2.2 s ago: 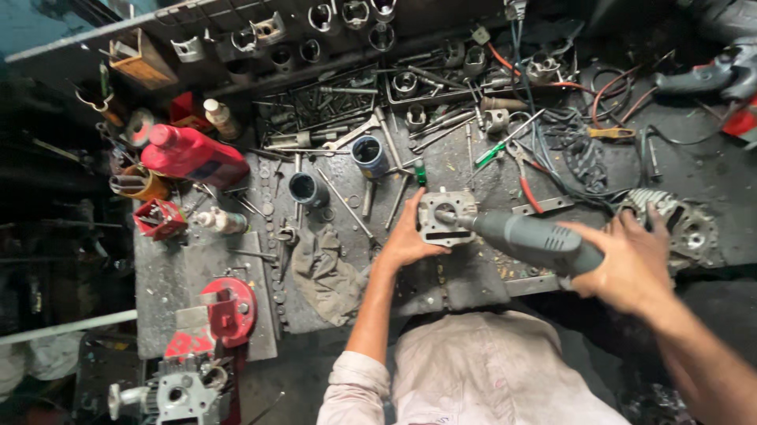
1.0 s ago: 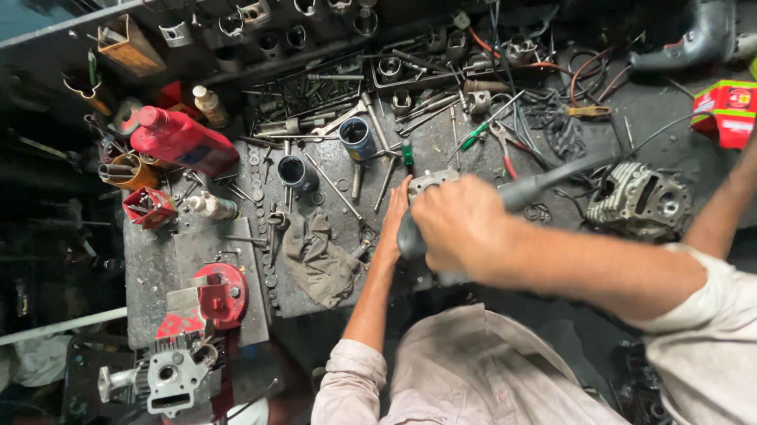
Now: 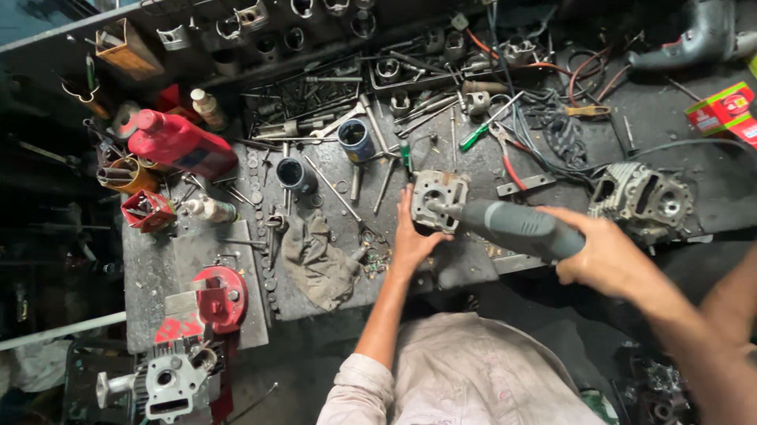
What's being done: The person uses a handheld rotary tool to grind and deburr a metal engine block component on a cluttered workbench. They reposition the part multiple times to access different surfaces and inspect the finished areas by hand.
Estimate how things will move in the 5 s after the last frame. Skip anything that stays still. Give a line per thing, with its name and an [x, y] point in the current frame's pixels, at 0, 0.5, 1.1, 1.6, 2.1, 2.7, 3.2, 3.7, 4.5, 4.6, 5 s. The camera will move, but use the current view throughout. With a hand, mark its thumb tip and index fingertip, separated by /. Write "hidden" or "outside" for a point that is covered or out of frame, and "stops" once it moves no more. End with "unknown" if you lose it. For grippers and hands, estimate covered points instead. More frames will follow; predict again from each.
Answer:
grey electric drill with grinding bit: [516, 228] [471, 198] [549, 258] [545, 258] [502, 272] [564, 293] [514, 261] [528, 286] [533, 284] [527, 280] [522, 252]
small aluminium cylinder head: [439, 201] [445, 199] [458, 199] [470, 215] [468, 218] [458, 223] [469, 223] [469, 222] [438, 222] [437, 221] [430, 219]
left hand: [452, 237]/[408, 189] [460, 237]/[419, 189] [463, 240]/[428, 210] [470, 256]/[442, 189] [475, 253]/[441, 197] [459, 267]/[421, 212] [454, 188]/[462, 184] [453, 189]/[461, 186] [412, 197]/[419, 185] [416, 206]/[418, 183] [415, 257]/[402, 185]
right hand: [559, 275]/[534, 216] [519, 207]/[482, 176] [570, 311]/[577, 238] [594, 310]/[562, 236] [552, 305]/[521, 244] [588, 359]/[596, 283] [573, 292]/[528, 232] [580, 331]/[549, 262] [577, 341]/[561, 274] [566, 333]/[550, 266] [574, 299]/[541, 239]

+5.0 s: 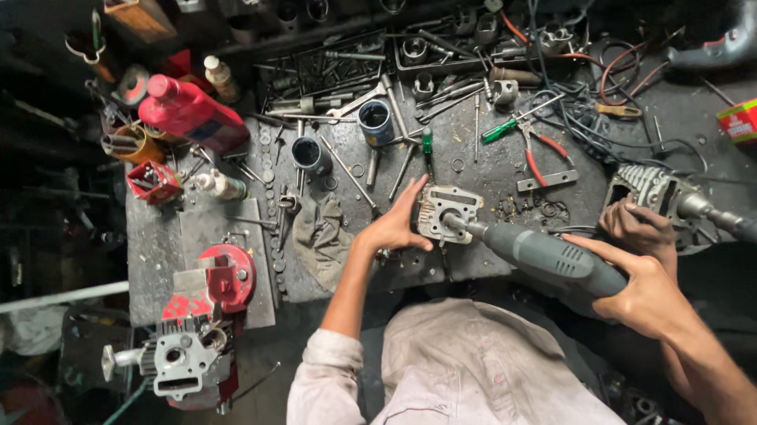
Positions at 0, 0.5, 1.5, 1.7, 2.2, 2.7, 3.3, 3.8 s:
grey electric drill with grinding bit: [544, 256] [529, 212] [528, 197] [528, 237] [535, 185] [545, 231] [501, 212] [568, 290]
left hand: [429, 251]/[422, 175] [440, 238]/[436, 173] [446, 240]/[432, 176] [449, 239]/[429, 176] [449, 236]/[429, 173] [452, 239]/[429, 177] [457, 238]/[423, 183] [455, 253]/[410, 216]
right hand: [595, 309]/[566, 245] [590, 243]/[545, 191] [604, 221]/[549, 184] [600, 268]/[550, 217] [605, 209]/[556, 180] [591, 277]/[554, 215] [556, 227]/[513, 189] [591, 352]/[594, 282]

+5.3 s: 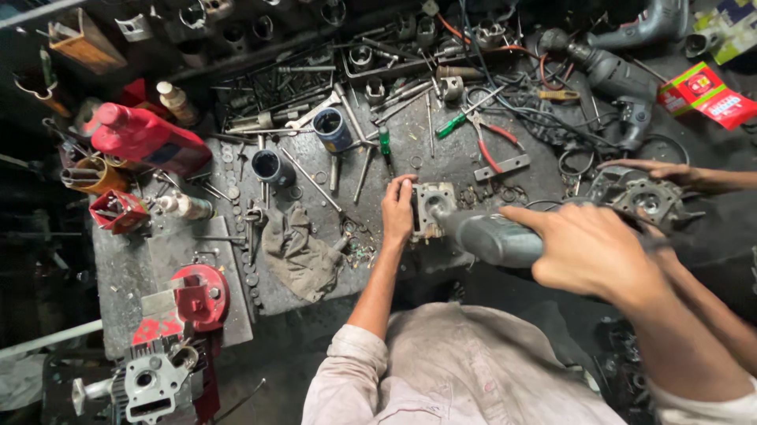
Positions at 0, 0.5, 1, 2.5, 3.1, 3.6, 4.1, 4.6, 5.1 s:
grey electric drill with grinding bit: [492, 238] [489, 218] [440, 178] [440, 136] [471, 248] [565, 272] [578, 284] [496, 286] [486, 255]
small aluminium cylinder head: [433, 210] [430, 207] [429, 213] [426, 213] [421, 211] [428, 226] [428, 233] [407, 218] [410, 216]
left hand: [407, 179]/[415, 176] [401, 187]/[409, 181] [396, 189]/[407, 182] [433, 247]/[400, 191] [428, 246]/[398, 197] [433, 263]/[391, 240] [446, 208]/[442, 204] [388, 179]/[397, 185] [391, 179]/[398, 184]
right hand: [553, 262]/[511, 212] [535, 251]/[509, 201] [484, 176]/[463, 160] [484, 129]/[486, 126] [523, 281]/[485, 217] [580, 330]/[586, 285] [588, 345]/[597, 313] [525, 334]/[520, 277] [549, 276]/[494, 227]

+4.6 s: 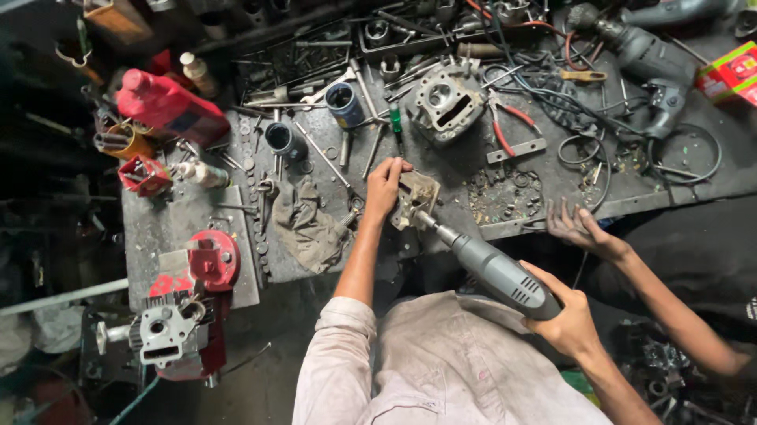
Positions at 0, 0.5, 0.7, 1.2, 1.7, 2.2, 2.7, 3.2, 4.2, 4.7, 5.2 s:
grey electric drill with grinding bit: [499, 274] [486, 239] [454, 235] [550, 278] [504, 278] [471, 301] [514, 317] [495, 292] [476, 299] [475, 315] [487, 250]
left hand: [398, 160]/[407, 167] [400, 160]/[408, 166] [399, 159]/[407, 165] [398, 158]/[405, 164] [391, 164]/[399, 167] [400, 161]/[406, 164] [401, 156]/[408, 162] [419, 160]/[419, 168] [419, 161]/[422, 168] [418, 159]/[423, 166] [412, 157]/[416, 163]
right hand: [525, 323]/[524, 266] [548, 263]/[497, 211] [504, 248]/[452, 199] [587, 332]/[567, 257] [522, 328]/[526, 267] [497, 350]/[498, 288] [514, 371]/[544, 313] [511, 348]/[518, 283] [485, 323]/[500, 289] [494, 354]/[500, 301] [539, 285]/[492, 227]

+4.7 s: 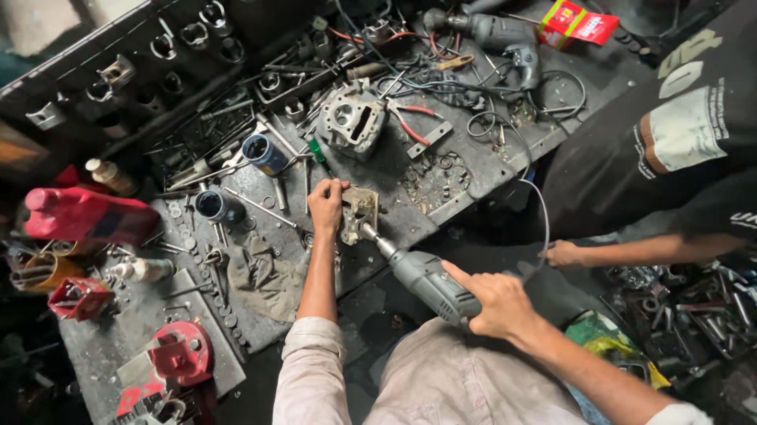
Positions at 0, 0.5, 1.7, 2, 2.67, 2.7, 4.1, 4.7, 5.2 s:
grey electric drill with grinding bit: [431, 283] [400, 211] [445, 261] [447, 265] [453, 276] [453, 275] [447, 287] [448, 292] [453, 294]
left hand: [336, 179]/[344, 185] [331, 180]/[338, 185] [335, 179]/[342, 183] [334, 180]/[341, 184] [337, 180]/[343, 185] [338, 180]/[343, 184] [349, 187]/[354, 192] stops
right hand: [462, 311]/[444, 259] [449, 218]/[398, 192] [473, 306]/[460, 261] [474, 310]/[468, 290] [475, 320]/[465, 284] [474, 321]/[465, 285] [475, 326]/[459, 272] [477, 330]/[460, 277] [479, 329]/[470, 280]

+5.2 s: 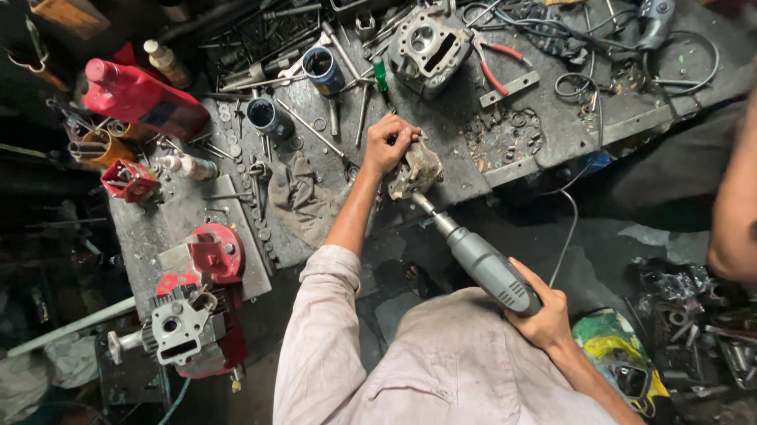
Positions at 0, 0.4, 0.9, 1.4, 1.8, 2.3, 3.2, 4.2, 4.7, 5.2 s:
grey electric drill with grinding bit: [490, 269] [484, 265] [484, 268] [503, 237] [485, 244] [466, 259] [509, 212] [478, 143] [522, 238] [565, 270]
left hand: [409, 131]/[412, 136] [406, 134]/[409, 141] [409, 135]/[412, 141] [404, 134]/[410, 137] [391, 123]/[397, 128] [382, 123]/[389, 128] [385, 116]/[391, 123] [387, 117]/[393, 121] [391, 117]/[390, 124] [392, 164]/[371, 151]
right hand: [508, 311]/[513, 260] [504, 309]/[503, 254] [505, 307]/[504, 254] [526, 286]/[513, 257] [495, 288]/[504, 243] [493, 300]/[492, 241] [529, 259]/[523, 231] [546, 161]/[503, 130] [528, 286]/[541, 231] [562, 321]/[575, 290]

